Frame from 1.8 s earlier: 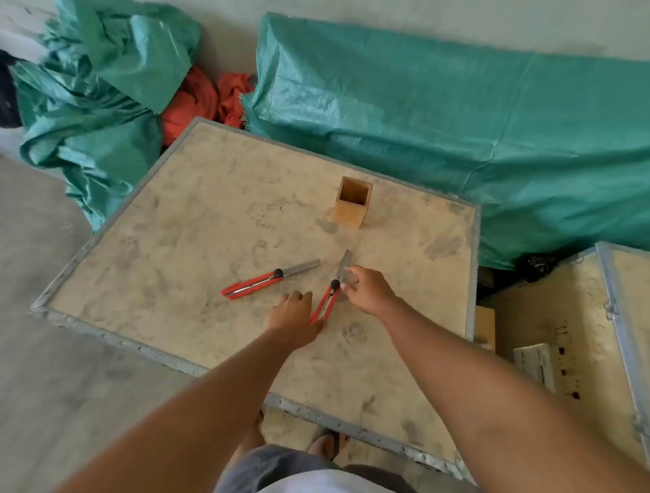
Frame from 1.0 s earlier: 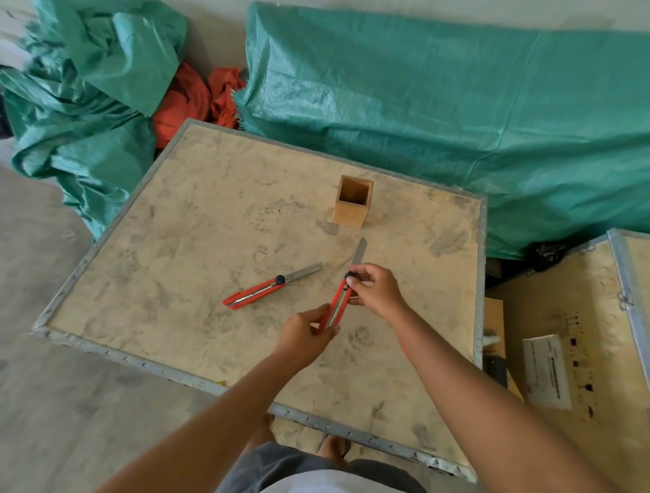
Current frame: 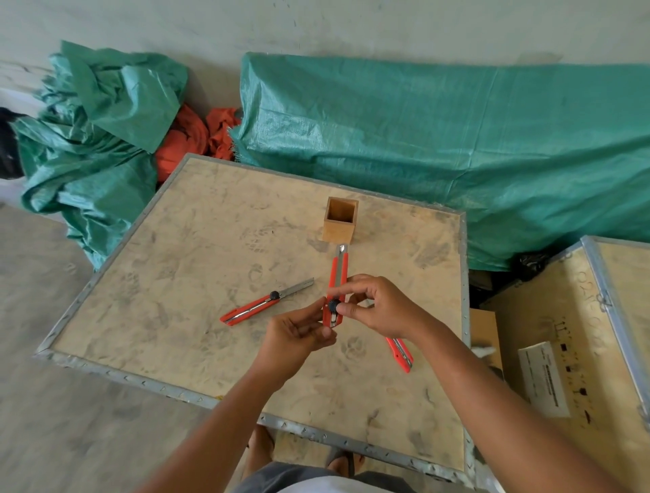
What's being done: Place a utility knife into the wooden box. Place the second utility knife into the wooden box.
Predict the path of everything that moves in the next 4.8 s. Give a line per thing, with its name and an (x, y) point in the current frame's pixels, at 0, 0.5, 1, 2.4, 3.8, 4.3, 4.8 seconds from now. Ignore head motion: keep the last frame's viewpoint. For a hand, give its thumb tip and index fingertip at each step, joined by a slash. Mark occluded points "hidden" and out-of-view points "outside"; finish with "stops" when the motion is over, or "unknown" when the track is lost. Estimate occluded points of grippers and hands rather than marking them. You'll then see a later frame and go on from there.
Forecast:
red utility knife: (337, 284) (338, 284) (352, 270) (350, 206) stops
red utility knife: (255, 306) (255, 306) (255, 306) (255, 306) (258, 307) (297, 268) (339, 246)
left hand: (330, 334)/(331, 302) (333, 336)/(331, 299) (344, 321)/(345, 286) (337, 221)/(326, 205) (237, 326)/(238, 311) (269, 296)/(275, 274) (321, 283)/(321, 263)
right hand: (337, 307)/(327, 290) (331, 309)/(339, 300) (348, 280)/(353, 281) (359, 214)/(353, 202) (272, 290)/(275, 286) (311, 242)/(313, 235) (336, 266)/(332, 255)

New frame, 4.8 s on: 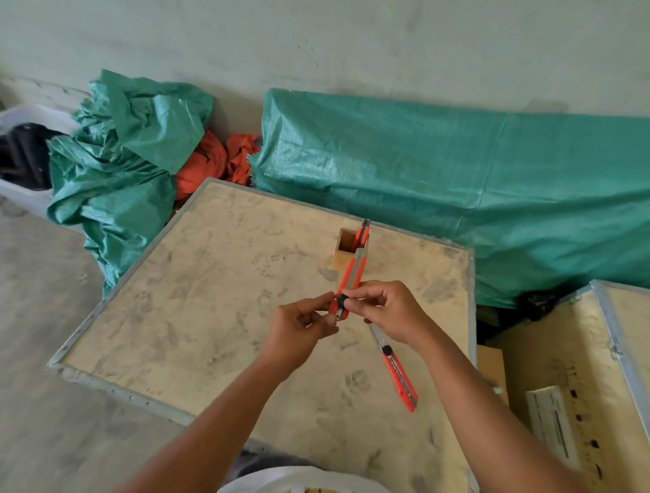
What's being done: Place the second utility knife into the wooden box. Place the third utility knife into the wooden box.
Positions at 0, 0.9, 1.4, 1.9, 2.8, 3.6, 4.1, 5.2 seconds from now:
red utility knife: (350, 282) (365, 270) (368, 242) (362, 223) (353, 236) stops
red utility knife: (398, 375) (398, 375) (398, 375) (398, 375) (398, 375) (398, 375) (393, 361) (338, 253)
left hand: (332, 319)/(333, 298) (349, 314)/(351, 285) (349, 278)/(355, 254) (345, 251)/(330, 227) (346, 257)/(340, 238) (401, 391)/(394, 368) (383, 378)/(388, 359) (328, 274)/(331, 260)
right hand: (348, 303)/(343, 291) (358, 295)/(357, 283) (367, 248)/(366, 235) (363, 228)/(361, 217) (368, 249)/(365, 237) (395, 360)/(385, 347) (397, 343)/(396, 335) (340, 275)/(337, 265)

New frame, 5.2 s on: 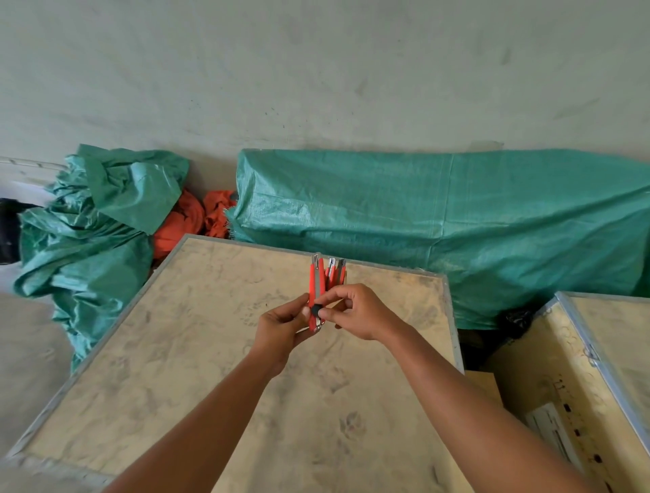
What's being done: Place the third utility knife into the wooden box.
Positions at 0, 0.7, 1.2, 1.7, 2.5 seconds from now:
red utility knife: (316, 292) (323, 281) (328, 274) (336, 247) (326, 267)
left hand: (308, 314)/(311, 300) (313, 304)/(317, 291) (319, 294)/(324, 279) (322, 266)/(328, 255) (326, 292)/(319, 274)
right hand: (320, 313)/(316, 303) (324, 306)/(320, 293) (339, 285)/(334, 275) (343, 254)/(340, 243) (335, 278)/(328, 269)

